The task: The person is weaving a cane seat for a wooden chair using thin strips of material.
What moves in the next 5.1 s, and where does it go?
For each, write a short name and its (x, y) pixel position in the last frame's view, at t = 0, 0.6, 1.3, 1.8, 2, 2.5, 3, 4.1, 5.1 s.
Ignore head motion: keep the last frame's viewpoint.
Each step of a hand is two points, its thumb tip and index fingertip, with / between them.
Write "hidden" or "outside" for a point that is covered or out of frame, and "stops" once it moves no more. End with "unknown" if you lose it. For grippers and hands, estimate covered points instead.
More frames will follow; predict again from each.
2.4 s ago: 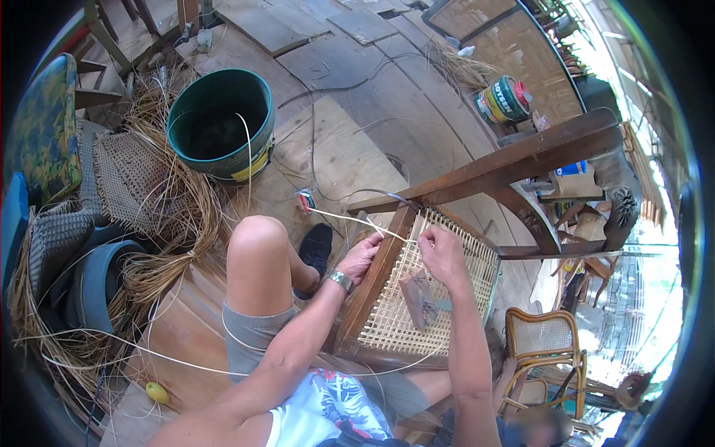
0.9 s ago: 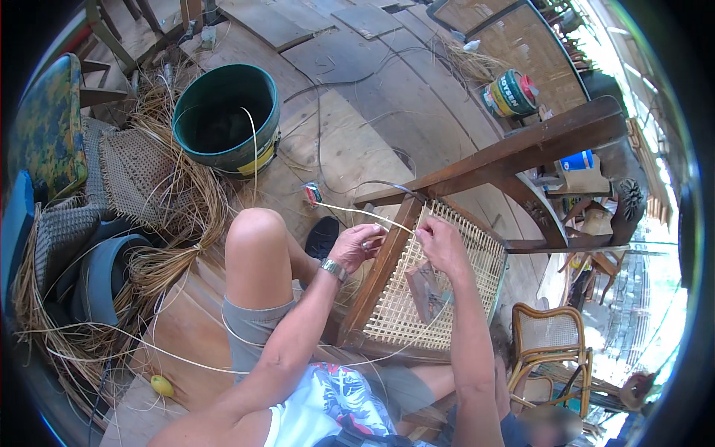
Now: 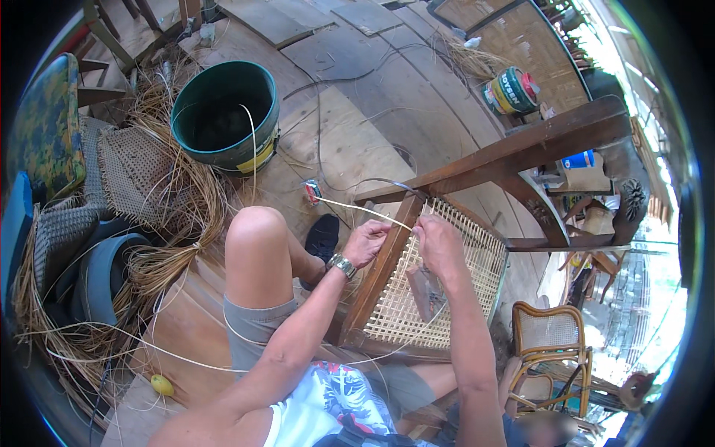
left hand: (389, 235)/(388, 228) (388, 234)/(384, 224) (395, 237)/(400, 242) (391, 224)/(397, 226) (375, 216)/(381, 216) (395, 227)/(399, 235) (396, 229)/(405, 231) (396, 227)/(398, 232) (394, 229)/(404, 232)

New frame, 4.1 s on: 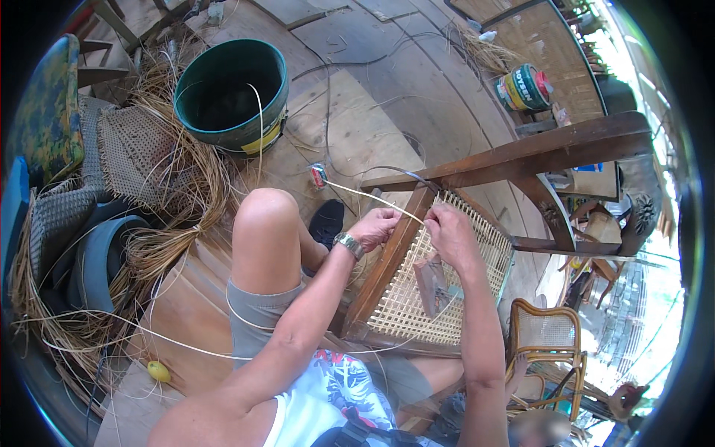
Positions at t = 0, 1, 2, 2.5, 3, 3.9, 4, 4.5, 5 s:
long thin cane strip: (402, 344) (401, 344) (389, 326) (392, 322) (396, 317) (447, 349) (450, 350) (449, 352) (449, 358)
left hand: (404, 218)/(405, 222) (402, 219)/(412, 223) (399, 211)/(403, 205) (402, 220)/(406, 220) (396, 218)/(399, 221) (384, 209)/(391, 212) (389, 212)/(395, 214) (388, 216)/(396, 212) (380, 212)/(384, 213)
right hand: (431, 220)/(433, 219) (429, 223)/(433, 220) (431, 223)/(436, 223) (429, 221)/(430, 223) (461, 218)/(461, 217) (507, 313)/(508, 310) (499, 308)/(499, 304) (483, 299)/(483, 296) (472, 304)/(471, 302)

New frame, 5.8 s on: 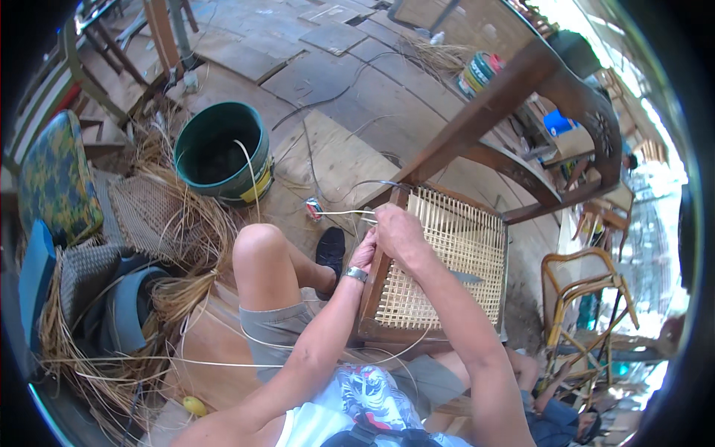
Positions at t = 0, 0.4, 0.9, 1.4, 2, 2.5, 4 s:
long thin cane strip: (411, 345) (409, 340) (409, 339) (415, 328) (414, 326) (459, 323) (485, 358)
short cane strip end: (349, 212) (364, 197) (385, 163) (386, 144) (352, 140) (381, 205) (381, 205)
left hand: (381, 229)/(382, 227) (368, 227)/(369, 226) (367, 222)/(367, 221) (371, 233)/(374, 241) (390, 226)/(399, 229) (392, 230)/(387, 240) (485, 312)/(484, 312)
right hand: (379, 223)/(383, 221) (378, 222)/(381, 218) (387, 212)/(389, 209) (386, 208)/(388, 205) (376, 194)/(378, 193) (447, 225)/(448, 224) (426, 422)/(435, 419)

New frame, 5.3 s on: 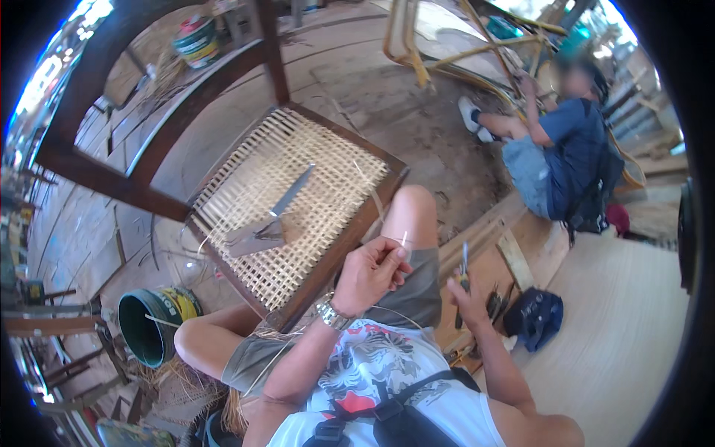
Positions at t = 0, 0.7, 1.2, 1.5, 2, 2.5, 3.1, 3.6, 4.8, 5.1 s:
long thin cane strip: (380, 207) (278, 329) (300, 279) (301, 281) (295, 293) (308, 277) (337, 315) (311, 279) stops
wooden block with small metal clippers: (257, 236) (250, 241) (455, 220) (501, 282) (501, 270) (498, 280) hidden hidden hidden hidden
yellow and black handled tool: (463, 284) (461, 327) (459, 353) (459, 353) (459, 353) (459, 353) hidden hidden hidden hidden
left hand: (403, 252)/(405, 257) (168, 357)/(156, 342) (178, 310)/(180, 299) (192, 295)/(195, 286) (196, 300)/(201, 292) (212, 297)/(209, 291) (296, 256)/(290, 252) (234, 245)/(239, 245) (237, 238)/(240, 228) (236, 239)/(237, 226)
right hand: (450, 288)/(455, 279) (268, 252)/(248, 215) (449, 244)/(457, 224) (497, 295)/(509, 286) (492, 281)/(505, 280) (478, 291)/(485, 283) (315, 258)/(308, 246) (218, 220)/(223, 215) (210, 223)/(210, 219) (213, 227)/(215, 225)

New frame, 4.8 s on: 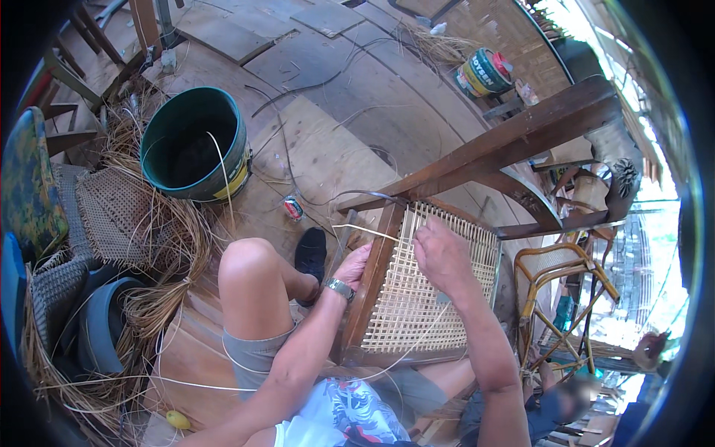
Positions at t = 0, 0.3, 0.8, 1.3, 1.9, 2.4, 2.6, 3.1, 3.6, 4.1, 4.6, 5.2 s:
long thin cane strip: (404, 355) (402, 357) (397, 355) (398, 359) (387, 364) (384, 365) stops
right hand: (419, 242)/(423, 241) (409, 241)/(411, 242) (402, 233)/(392, 222) (403, 238)/(406, 234) (408, 230)/(414, 230) (403, 239)/(408, 234) (407, 227)/(404, 220) (374, 233)/(363, 229) (382, 237)/(378, 235) (387, 231)/(370, 226) (387, 228)/(383, 234) (383, 234)/(383, 234)

